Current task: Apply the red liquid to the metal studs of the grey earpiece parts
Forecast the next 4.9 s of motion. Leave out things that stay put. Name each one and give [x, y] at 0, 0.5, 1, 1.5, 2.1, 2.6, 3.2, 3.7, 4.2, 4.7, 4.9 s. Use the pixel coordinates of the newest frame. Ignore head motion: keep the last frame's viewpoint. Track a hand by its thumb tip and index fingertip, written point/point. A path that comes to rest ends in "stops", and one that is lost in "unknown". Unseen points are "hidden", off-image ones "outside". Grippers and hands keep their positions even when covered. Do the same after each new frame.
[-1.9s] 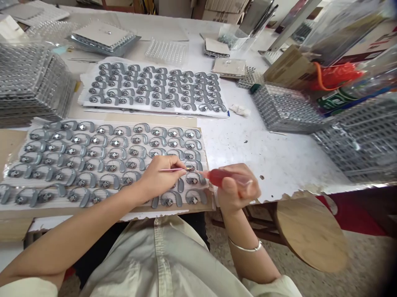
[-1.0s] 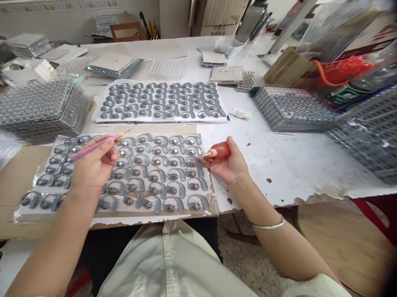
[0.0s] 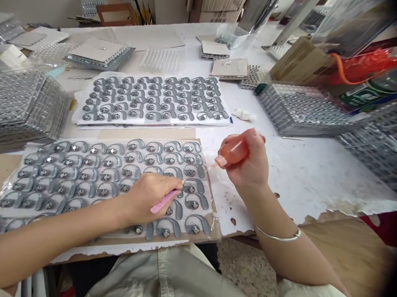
red liquid squeeze bottle: [235, 150] [224, 166] [213, 167] [209, 167] [210, 167] [211, 167] [217, 167] [214, 168] [214, 169] stops
pink pointed stick tool: [167, 199] [181, 201] [184, 202] [184, 201] [184, 201] [184, 201] [184, 199] [183, 200] [184, 199] [182, 199] [180, 197]
left hand: [177, 192]/[183, 193] [188, 189]/[186, 193] [188, 193]/[187, 195] [188, 192]/[187, 195] [188, 191]/[186, 195] [189, 191]/[186, 195] [185, 191]/[186, 195] [185, 191]/[186, 194] [184, 191]/[186, 195] [181, 190]/[184, 193] [179, 190]/[183, 191]
right hand: [252, 129]/[235, 143] [214, 162]/[217, 158] [199, 163]/[205, 160] [194, 164]/[203, 161] [196, 163]/[204, 162] [198, 162]/[206, 162] [202, 161]/[210, 162] [199, 163]/[208, 164] [198, 164]/[207, 164] [199, 165]/[209, 166] [199, 166]/[210, 166]

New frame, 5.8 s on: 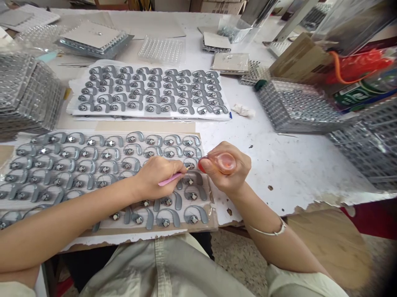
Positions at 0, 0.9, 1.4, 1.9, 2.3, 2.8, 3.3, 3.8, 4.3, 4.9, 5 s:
red liquid squeeze bottle: [217, 163] [216, 164] [216, 164] [218, 164] [215, 164] [214, 164] [261, 120] [231, 130] [214, 143] stops
pink pointed stick tool: [173, 177] [172, 173] [172, 171] [172, 169] [171, 169] [171, 167] [170, 154] [180, 175] [185, 176] stops
left hand: [179, 175]/[185, 175] [180, 172]/[184, 172] [180, 171]/[184, 173] [180, 170]/[183, 172] [180, 170]/[182, 172] [180, 169]/[182, 171] [183, 161]/[183, 162] [184, 166]/[184, 169] [189, 169]/[188, 171] stops
right hand: [200, 159]/[210, 160] [200, 158]/[209, 159] [200, 159]/[208, 160] [202, 159]/[210, 160] [199, 159]/[206, 159] [199, 159]/[206, 160] [287, 95]/[258, 119] [227, 121]/[225, 125] [199, 138]/[207, 141] stops

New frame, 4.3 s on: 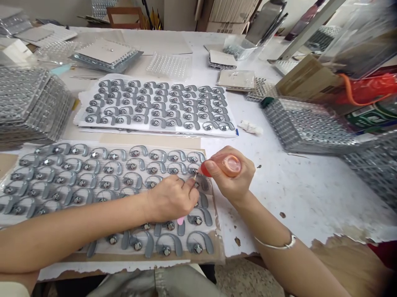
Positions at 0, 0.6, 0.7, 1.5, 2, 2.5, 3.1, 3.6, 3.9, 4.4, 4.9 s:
pink pointed stick tool: [188, 198] [187, 197] [188, 197] [188, 196] [187, 196] [187, 197] [185, 195] [180, 189] [179, 183] [176, 174] [174, 166]
left hand: [193, 191]/[191, 191] [192, 190]/[190, 191] [192, 190]/[190, 191] [193, 189]/[191, 190] [190, 189]/[190, 190] [189, 187]/[190, 189] [187, 187]/[188, 189] [186, 184]/[192, 182] [187, 181]/[190, 180] [187, 175]/[189, 177] [187, 173]/[187, 172]

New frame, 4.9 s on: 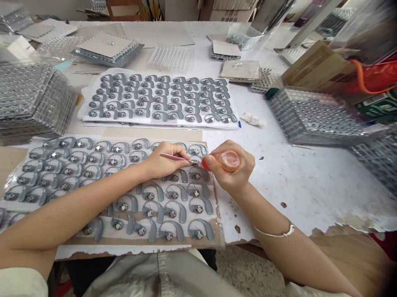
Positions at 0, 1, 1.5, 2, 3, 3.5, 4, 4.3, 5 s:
red liquid squeeze bottle: [221, 162] [225, 154] [249, 135] [259, 136] [226, 156] [222, 156] [222, 156] stops
pink pointed stick tool: [176, 158] [175, 155] [163, 133] [167, 148] [187, 185] stops
sheet of grey earpiece parts: [112, 184] [112, 184] [111, 189] [108, 195] [109, 189] stops
left hand: [189, 164]/[189, 163] [190, 163]/[189, 162] [176, 134]/[173, 134] [179, 147]/[178, 146] [195, 177]/[188, 183] stops
right hand: [205, 155]/[213, 158] [220, 143]/[224, 151] [261, 117]/[253, 130] [273, 116]/[266, 132] [210, 150]/[217, 152] [206, 151]/[214, 154] [206, 150]/[214, 153] [207, 149]/[216, 152] [210, 148]/[217, 152]

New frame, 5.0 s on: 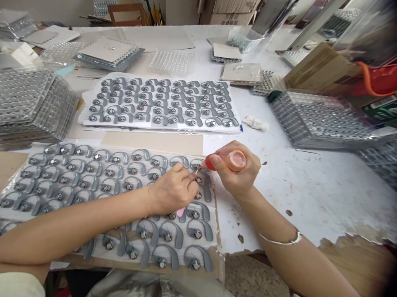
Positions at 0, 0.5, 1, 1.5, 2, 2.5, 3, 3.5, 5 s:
pink pointed stick tool: [188, 192] [188, 192] [188, 190] [187, 191] [187, 191] [185, 188] [182, 186] [179, 178] [178, 173]
left hand: [197, 183]/[189, 188] [196, 182]/[189, 188] [197, 181]/[192, 187] [197, 181]/[191, 187] [197, 182]/[191, 187] [192, 181]/[190, 184] [191, 179]/[192, 181] [191, 176]/[193, 178] [188, 172]/[191, 174]
right hand: [210, 154]/[218, 159] [210, 154]/[219, 160] [215, 153]/[222, 159] [211, 155]/[220, 160] [209, 158]/[219, 164] [207, 160]/[217, 164] stops

